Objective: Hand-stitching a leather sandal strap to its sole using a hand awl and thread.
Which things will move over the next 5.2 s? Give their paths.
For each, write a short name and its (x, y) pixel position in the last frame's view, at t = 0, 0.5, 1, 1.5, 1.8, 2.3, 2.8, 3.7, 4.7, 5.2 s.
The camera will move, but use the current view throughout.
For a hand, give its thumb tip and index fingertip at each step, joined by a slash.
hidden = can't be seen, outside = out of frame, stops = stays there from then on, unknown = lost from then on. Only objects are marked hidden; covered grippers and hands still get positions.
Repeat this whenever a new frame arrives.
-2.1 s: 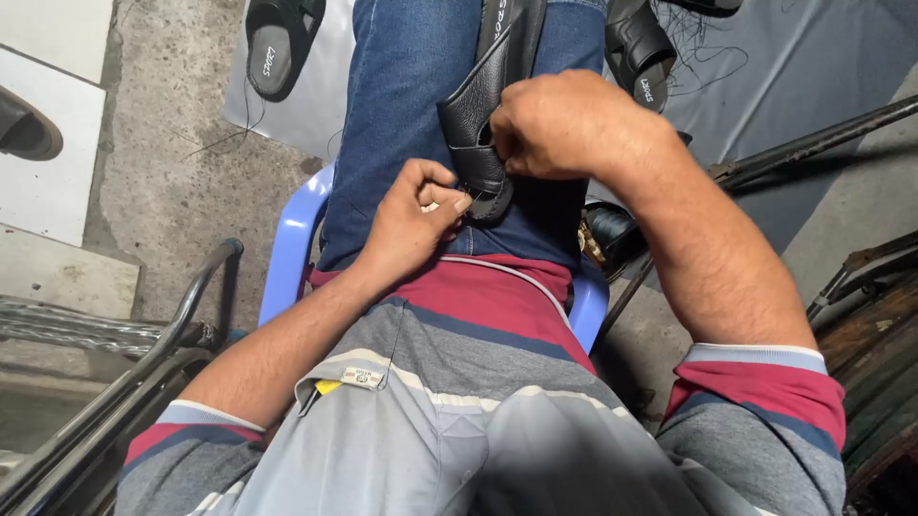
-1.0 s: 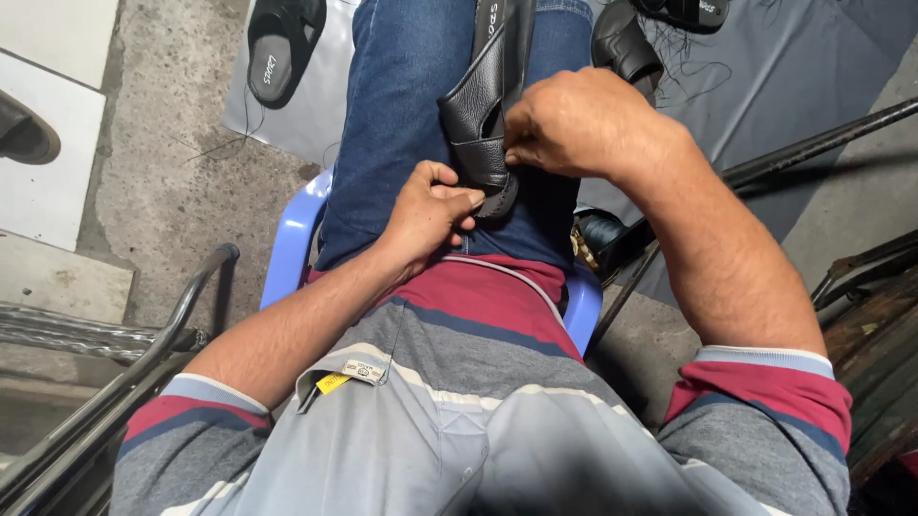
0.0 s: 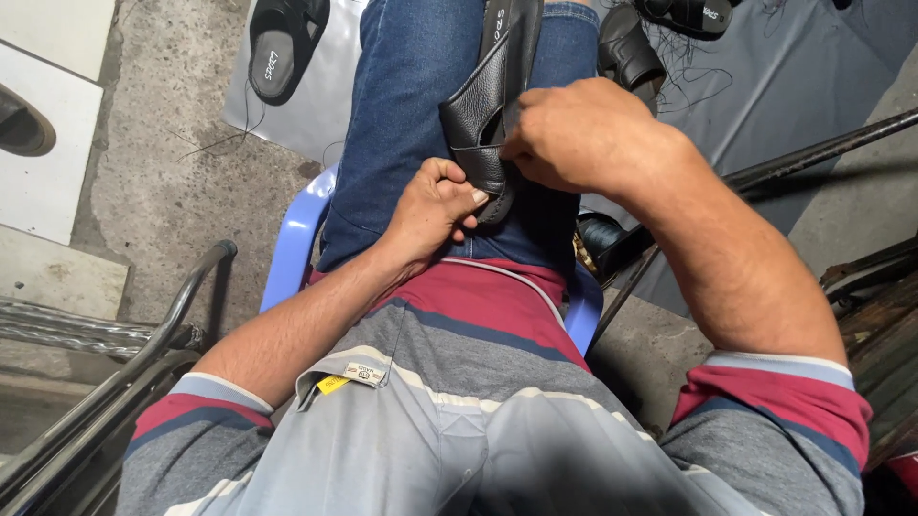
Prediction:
black leather sandal: (491, 93) (498, 90) (508, 78) (507, 77) (506, 79) (504, 84) (505, 82) (500, 93) (498, 86) (489, 99)
wooden-handled awl: hidden (531, 145) (603, 160) (582, 118) (566, 123) (567, 133) (571, 137) (808, 154) (547, 155) (556, 175)
black stitching thread: hidden (545, 168) (534, 147) (527, 135) (521, 130) (512, 138) (518, 135) (625, 147) (491, 245) (471, 210)
left hand: (484, 194)/(460, 179) (521, 192)/(513, 134) (522, 155)/(520, 150) (515, 150)/(518, 141) (517, 156)/(516, 139) (491, 150)/(500, 139) (505, 167)/(512, 128) (492, 207)/(495, 201) (468, 370)/(481, 401) (461, 202)/(459, 196)
right hand: (519, 160)/(518, 167) (591, 171)/(544, 129) (569, 202)/(553, 124) (549, 129)/(534, 95) (520, 129)/(519, 123) (531, 133)/(521, 121) (533, 135)/(531, 130) (854, 102)/(839, 123) (519, 147)/(521, 145) (522, 164)/(520, 161)

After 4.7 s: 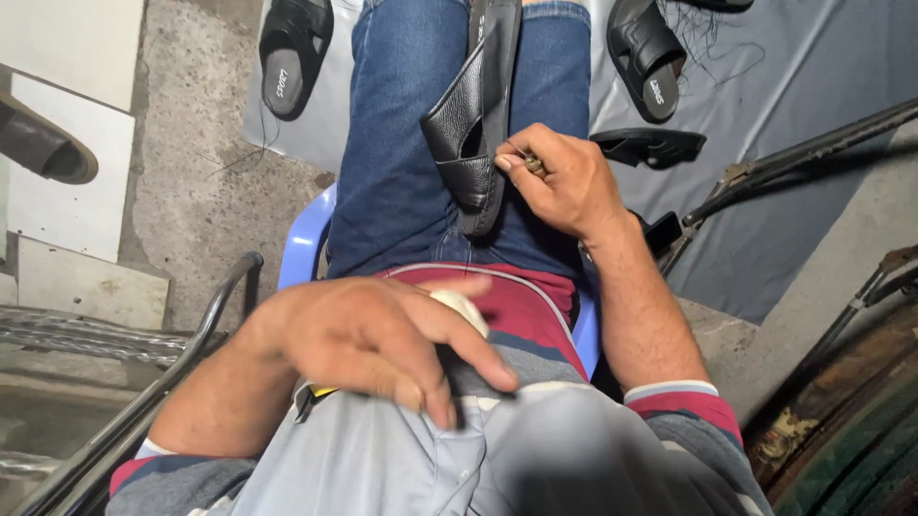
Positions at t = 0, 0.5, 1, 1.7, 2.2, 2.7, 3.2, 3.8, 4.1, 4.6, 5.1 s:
black leather sandal: (478, 97) (474, 109) (473, 122) (487, 126) (501, 113) (492, 114) (494, 110) (503, 116) (503, 116) (492, 123) (494, 112)
wooden-handled awl: (534, 163) (547, 182) (539, 216) (553, 238) (565, 210) (538, 202) (540, 199) (540, 201) (539, 195) (529, 189) hidden
black stitching thread: (466, 265) (464, 221) (463, 236) (394, 217) (406, 332) (402, 339) (398, 347) hidden hidden hidden hidden
left hand: (422, 404)/(443, 430) (455, 213)/(455, 206) (452, 239)/(469, 223) (344, 197)/(321, 168) (509, 232)/(486, 189) (499, 230)/(485, 169) (500, 224)/(488, 159) (513, 218)/(505, 160) (516, 217)/(506, 161) (480, 234)/(471, 172) (435, 269)/(441, 264)
right hand: (505, 157)/(506, 155) (512, 173)/(510, 169) (505, 199)/(500, 195) (528, 238)/(527, 228) (568, 218)/(537, 191) (541, 204)/(510, 187) (548, 202)/(510, 185) (536, 204)/(518, 184) (539, 190)/(518, 183) (526, 199)/(532, 182) (533, 180)/(540, 173)

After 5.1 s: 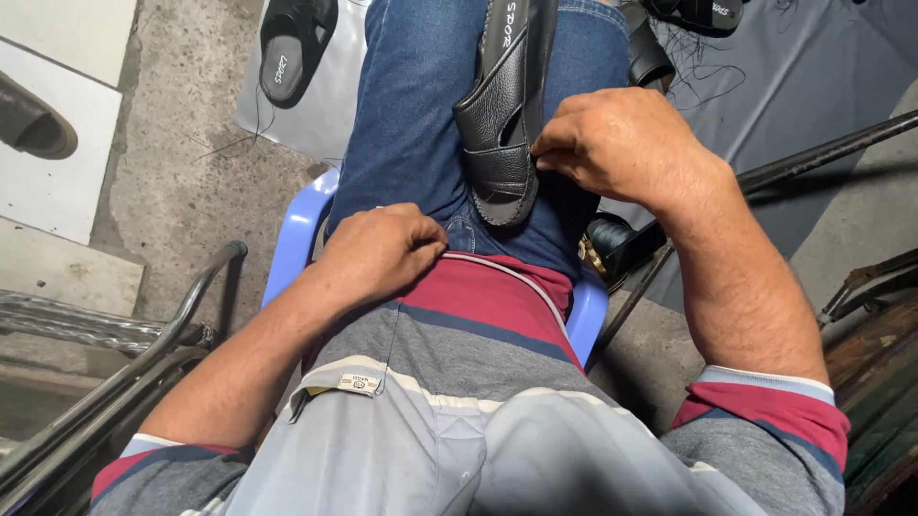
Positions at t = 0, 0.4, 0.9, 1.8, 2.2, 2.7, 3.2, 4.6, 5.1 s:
black leather sandal: (505, 95) (496, 76) (485, 75) (476, 88) (490, 83) (490, 73) (499, 88) stops
left hand: (438, 248)/(443, 245) (472, 217)/(478, 214) (468, 189)/(446, 168) (470, 176)/(447, 149) (475, 189)/(452, 155) (506, 177)/(489, 109) (515, 197)/(506, 148) (483, 208)/(486, 192) (444, 210)/(453, 200)
right hand: (540, 162)/(546, 157) (530, 140)/(528, 127) (527, 131)/(525, 121) (496, 146)/(508, 136) (523, 150)/(533, 154) (588, 138)/(539, 98) (579, 185)/(526, 150) unknown

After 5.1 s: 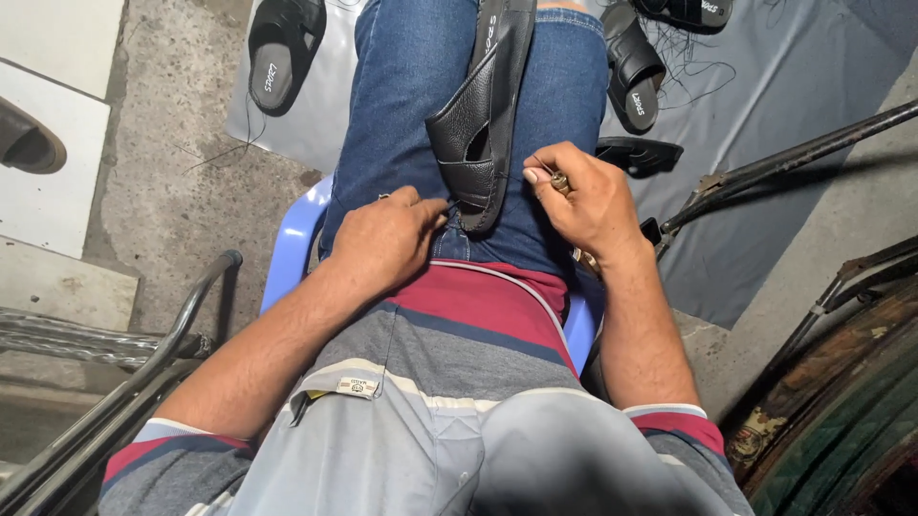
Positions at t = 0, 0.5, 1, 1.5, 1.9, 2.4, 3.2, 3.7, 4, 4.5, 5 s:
black leather sandal: (482, 106) (482, 106) (478, 108) (477, 117) (473, 110) (495, 109) (505, 109) (498, 108) (501, 105) (502, 105) (491, 114)
wooden-handled awl: (558, 181) (554, 170) (545, 178) (541, 184) (568, 190) (520, 221) (521, 223) (520, 222) (519, 223) (521, 223) (514, 221)
black stitching thread: (453, 208) (469, 237) (462, 224) (458, 237) (348, 191) hidden hidden hidden hidden hidden hidden
left hand: (435, 223)/(443, 211) (434, 220)/(460, 242) (458, 225)/(461, 215) (426, 248)/(452, 234) (229, 164)/(212, 191) (481, 200)/(473, 175) (499, 186)/(486, 194) (467, 210)/(454, 216) (496, 193)/(488, 157) (490, 170)/(482, 170) outside/(33, 22)
right hand: (526, 173)/(527, 165) (525, 155)/(523, 151) (516, 162)/(510, 156) (511, 167)/(503, 163) (542, 171)/(547, 153) (480, 232)/(512, 177) (486, 230)/(516, 181) (485, 228)/(513, 176) (486, 229)/(511, 176) (486, 226)/(512, 175) (473, 236)/(516, 177)

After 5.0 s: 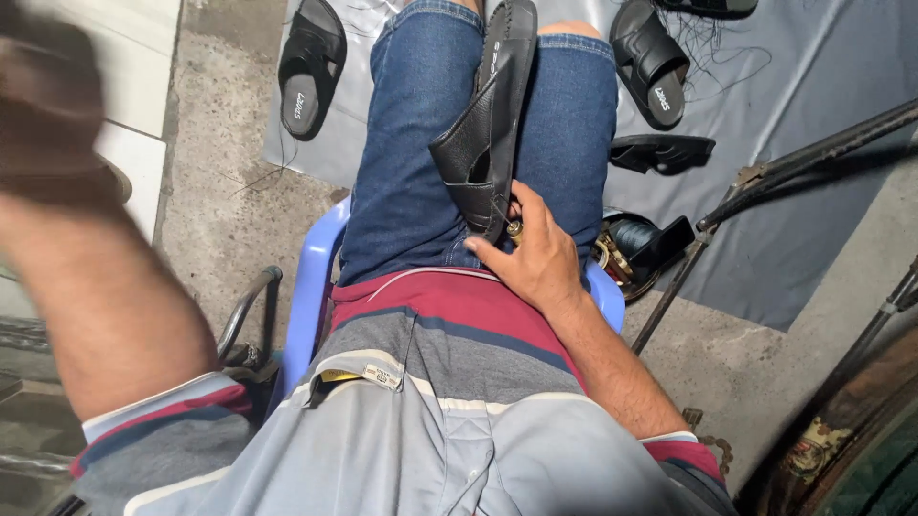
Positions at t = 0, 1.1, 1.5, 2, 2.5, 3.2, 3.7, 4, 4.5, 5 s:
black leather sandal: (486, 126) outside outside outside outside outside (503, 49) (502, 78) (508, 110) (493, 114)
wooden-handled awl: (514, 228) (645, 290) (668, 290) (694, 302) (677, 285) (716, 303) (585, 242) (558, 234) (583, 164) (562, 139)
black stitching thread: hidden (403, 300) (295, 343) (270, 356) (428, 313) hidden (501, 178) (495, 190) hidden hidden
left hand: (77, 62)/(88, 85) (289, 244)/(332, 50) unknown
right hand: (475, 245)/(514, 185) (729, 223)/(591, 66) (822, 237)/outside unknown

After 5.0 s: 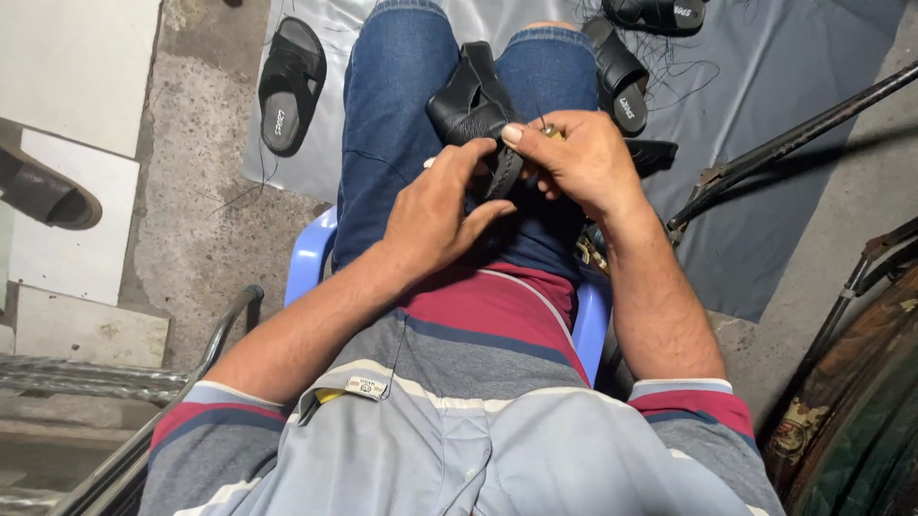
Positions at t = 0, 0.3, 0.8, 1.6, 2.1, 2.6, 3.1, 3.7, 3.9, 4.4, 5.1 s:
black leather sandal: (479, 112) (488, 99) (485, 106) (480, 99) (487, 97) (492, 96) (501, 95) (494, 92) (506, 101) (506, 84) (486, 80)
wooden-handled awl: (548, 130) hidden hidden (558, 170) (563, 168) (574, 174) (585, 174) (586, 177) (581, 177) (571, 174) (588, 178)
black stitching thread: hidden hidden hidden hidden (375, 147) (374, 150) (387, 162) (377, 149) (353, 135) (429, 137) (541, 142)
left hand: (512, 209)/(495, 143) (522, 175)/(501, 143) (474, 175)/(457, 169) (508, 169)/(507, 140) (515, 154)/(519, 144) (524, 154)/(528, 144) (546, 156)/(551, 148) (530, 156)/(536, 150) (481, 176)/(487, 165) (521, 148)/(525, 133) (504, 147)/(520, 119)
right hand: (507, 132)/(517, 141) (526, 79)/(532, 133) (540, 92)/(540, 124) (555, 179)/(536, 146) (564, 170)/(544, 146) (580, 169)/(555, 146) (593, 171)/(570, 144) (576, 155)/(555, 141) (571, 164)/(555, 145) (561, 170)/(551, 147) (546, 181)/(550, 143)

